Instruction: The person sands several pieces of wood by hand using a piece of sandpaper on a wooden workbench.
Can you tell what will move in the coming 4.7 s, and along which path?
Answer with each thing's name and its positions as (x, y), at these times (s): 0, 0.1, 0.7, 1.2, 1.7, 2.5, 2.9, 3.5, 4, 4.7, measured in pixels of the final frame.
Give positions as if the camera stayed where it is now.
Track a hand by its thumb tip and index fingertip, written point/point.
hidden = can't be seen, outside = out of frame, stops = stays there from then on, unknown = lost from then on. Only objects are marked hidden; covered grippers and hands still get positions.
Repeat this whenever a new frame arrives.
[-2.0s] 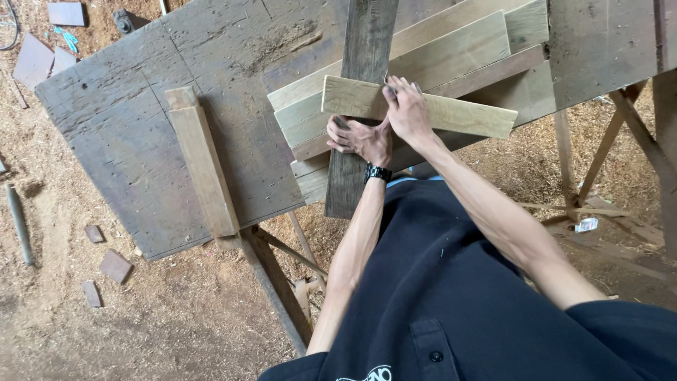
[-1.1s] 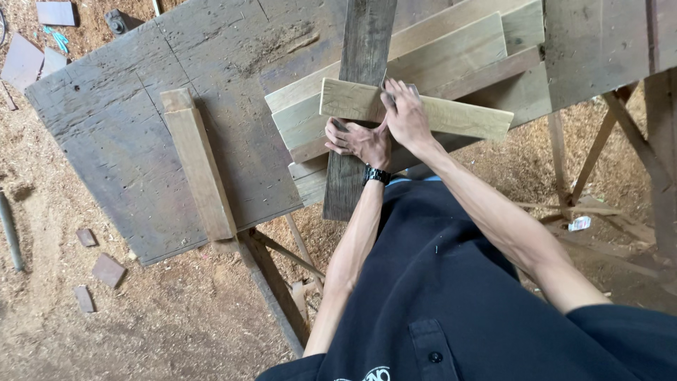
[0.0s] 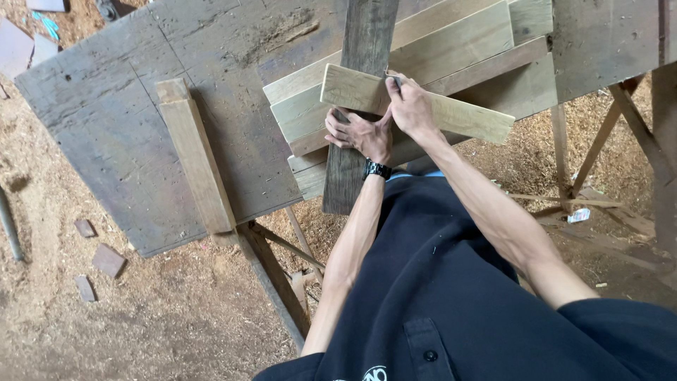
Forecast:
light wooden plank: (432, 109) (437, 110) (404, 100) (387, 86) (389, 86) (393, 89) (398, 86) (410, 90) (399, 88) (397, 89)
gray piece of sandpaper: (400, 84) (405, 85) (409, 80) (400, 66) (401, 56) (407, 66) (410, 63) (426, 74) (414, 60) (402, 61)
left hand: (398, 106)/(334, 108) (398, 104)/(334, 107) (401, 93)/(338, 94) (398, 84)/(332, 91) (399, 76)/(333, 88) (399, 79)/(333, 86) (403, 83)/(341, 88) (407, 89)/(341, 88) (405, 90)/(339, 89) (404, 83)/(340, 83)
right hand: (390, 80)/(391, 75) (397, 89)/(394, 80) (407, 80)/(405, 74) (388, 75)/(392, 54) (394, 64)/(398, 43) (396, 82)/(397, 59) (400, 71)/(401, 50) (416, 90)/(415, 68) (404, 82)/(404, 58) (401, 81)/(397, 59)

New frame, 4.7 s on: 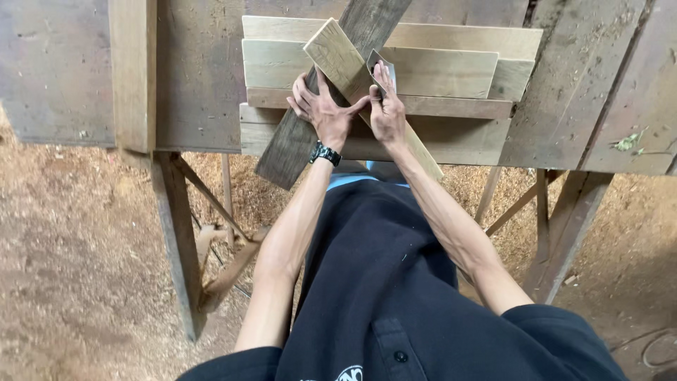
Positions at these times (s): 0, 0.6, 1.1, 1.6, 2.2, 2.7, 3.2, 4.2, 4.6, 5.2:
light wooden plank: (367, 95) (376, 96) (380, 92) (379, 89) (378, 90) (379, 88) (389, 93) stops
gray piece of sandpaper: (382, 72) (403, 88) (394, 64) (394, 80) (394, 87) (438, 125) (436, 45) (396, 64) stops
left hand: (375, 93)/(317, 61) (374, 85)/(314, 56) (376, 83)/(313, 53) (377, 82)/(313, 51) (378, 80)/(313, 48) (379, 84)/(316, 52) (383, 84)/(323, 51) (368, 58)/(340, 34) (369, 51)/(344, 36) (370, 53)/(345, 38)
right hand: (373, 90)/(378, 68) (397, 102)/(395, 82) (396, 80)/(395, 68) (399, 93)/(393, 82) (394, 92)/(391, 75) (458, 106)/(443, 111) (432, 31)/(435, 33) (391, 82)/(395, 58) stops

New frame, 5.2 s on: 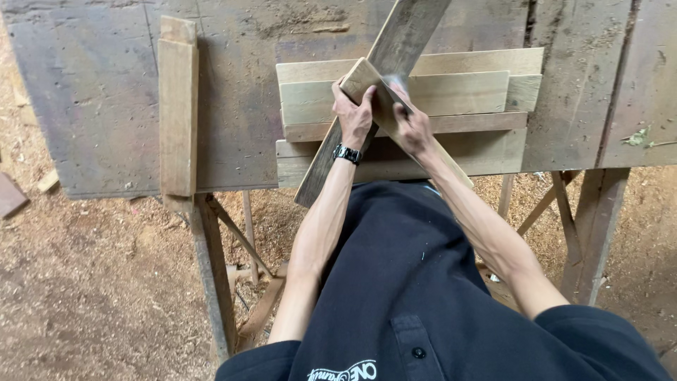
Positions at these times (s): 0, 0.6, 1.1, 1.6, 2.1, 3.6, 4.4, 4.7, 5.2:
light wooden plank: (392, 121) (390, 117) (390, 118) (393, 120) (393, 120) (413, 133) (432, 135) (410, 109) (390, 125)
gray piece of sandpaper: (396, 90) (381, 67) (382, 67) (389, 77) (390, 88) (460, 140) (481, 113) (450, 70) (446, 96)
left hand: (373, 86)/(348, 76) (370, 86)/(346, 75) (367, 82)/(342, 73) (367, 79)/(341, 70) (370, 82)/(344, 72) (377, 85)/(352, 73) (373, 147)/(330, 107) (339, 120)/(306, 112) (302, 102)/(294, 98)
right hand: (395, 105)/(393, 87) (386, 81)/(382, 95) (388, 80)/(388, 94) (392, 92)/(389, 85) (392, 102)/(391, 89) (455, 144)/(450, 144) (484, 115)/(472, 127) (452, 72)/(449, 89) (451, 100)/(440, 113)

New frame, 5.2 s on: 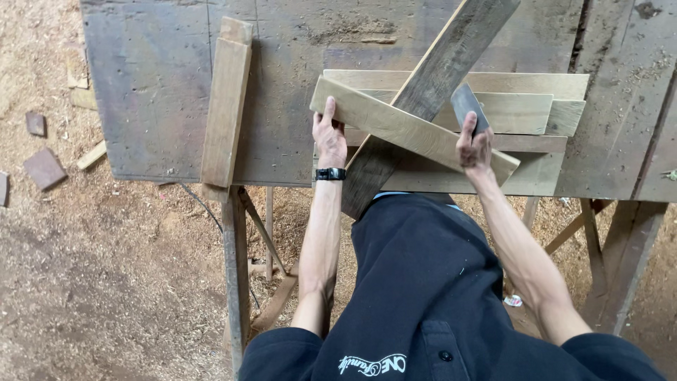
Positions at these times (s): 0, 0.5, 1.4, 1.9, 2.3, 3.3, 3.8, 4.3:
light wooden plank: (413, 132) (421, 92) (399, 116) (389, 117) (400, 126) (405, 122) stops
gray piece of sandpaper: (469, 109) (500, 156) (498, 195) (498, 195) (495, 184) (472, 111) (480, 104) (482, 115)
left hand: (332, 102)/(324, 100) (430, 61)/(400, 22) (446, 112)/(453, 90) (394, 156)/(416, 111) (411, 145)/(424, 120) (415, 123)/(408, 120) (421, 128)/(414, 111) (417, 138)/(412, 108)
right hand: (474, 113)/(462, 126) (526, 169)/(498, 153) (523, 204)/(503, 188) (517, 199)/(496, 188) (510, 189)/(487, 198) (455, 127)/(460, 107) (462, 119)/(467, 100) (466, 133)/(469, 113)

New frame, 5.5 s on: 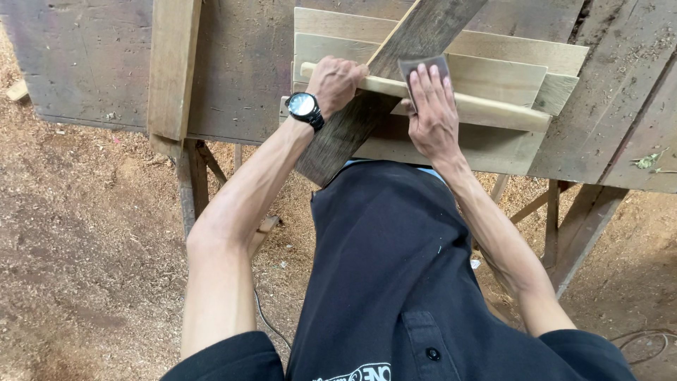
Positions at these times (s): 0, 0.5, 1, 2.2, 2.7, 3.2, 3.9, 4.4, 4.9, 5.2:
light wooden plank: (423, 95) (434, 75) (437, 65) (431, 68) (431, 67) (431, 62) (435, 60) (441, 69) (439, 63) (440, 64)
gray piece of sandpaper: (425, 79) (421, 62) (415, 59) (382, 65) (438, 50) (394, 53) (402, 54) (414, 69) (407, 48) (407, 45)
right hand: (406, 98)/(413, 69) (400, 80)/(408, 51) (395, 79)/(402, 52) (385, 86)/(383, 59) (412, 67)/(423, 38) (392, 80)/(395, 51) (398, 76)/(399, 48) (398, 84)/(405, 59) (388, 64)/(396, 42) (392, 60)/(397, 36)

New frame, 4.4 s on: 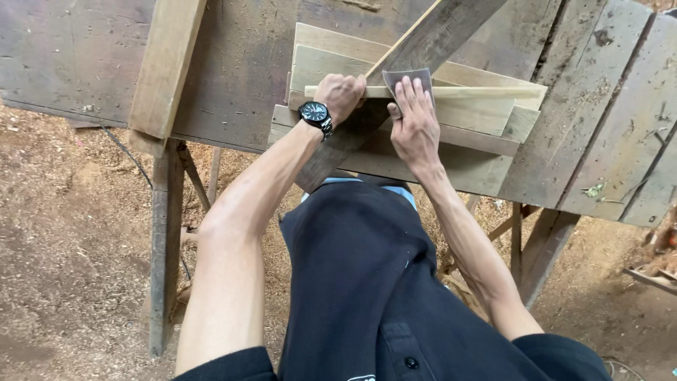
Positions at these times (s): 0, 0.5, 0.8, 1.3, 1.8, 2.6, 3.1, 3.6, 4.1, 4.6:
light wooden plank: (428, 92) (427, 86) (427, 88) (427, 105) (431, 94) (434, 80) (426, 71) (424, 68) (424, 59) (428, 65)
gray piece of sandpaper: (408, 87) (403, 68) (403, 66) (399, 86) (408, 76) (406, 62) (382, 64) (382, 66) (384, 62) (390, 67)
left hand: (360, 84)/(354, 87) (360, 86)/(353, 86) (355, 83)/(353, 85) (355, 90)/(358, 84) (359, 88)/(356, 88) (361, 84)/(359, 82) (352, 101)/(357, 87) (373, 92)/(362, 90) (376, 91)/(366, 86) (376, 85)/(368, 83)
right hand: (394, 99)/(400, 78) (386, 80)/(393, 62) (389, 77)/(393, 58) (390, 106)/(394, 83) (392, 95)/(396, 73) (388, 68)/(396, 49) (373, 84)/(373, 61) (379, 92)/(376, 69) (374, 76)/(374, 60) (381, 80)/(383, 63)

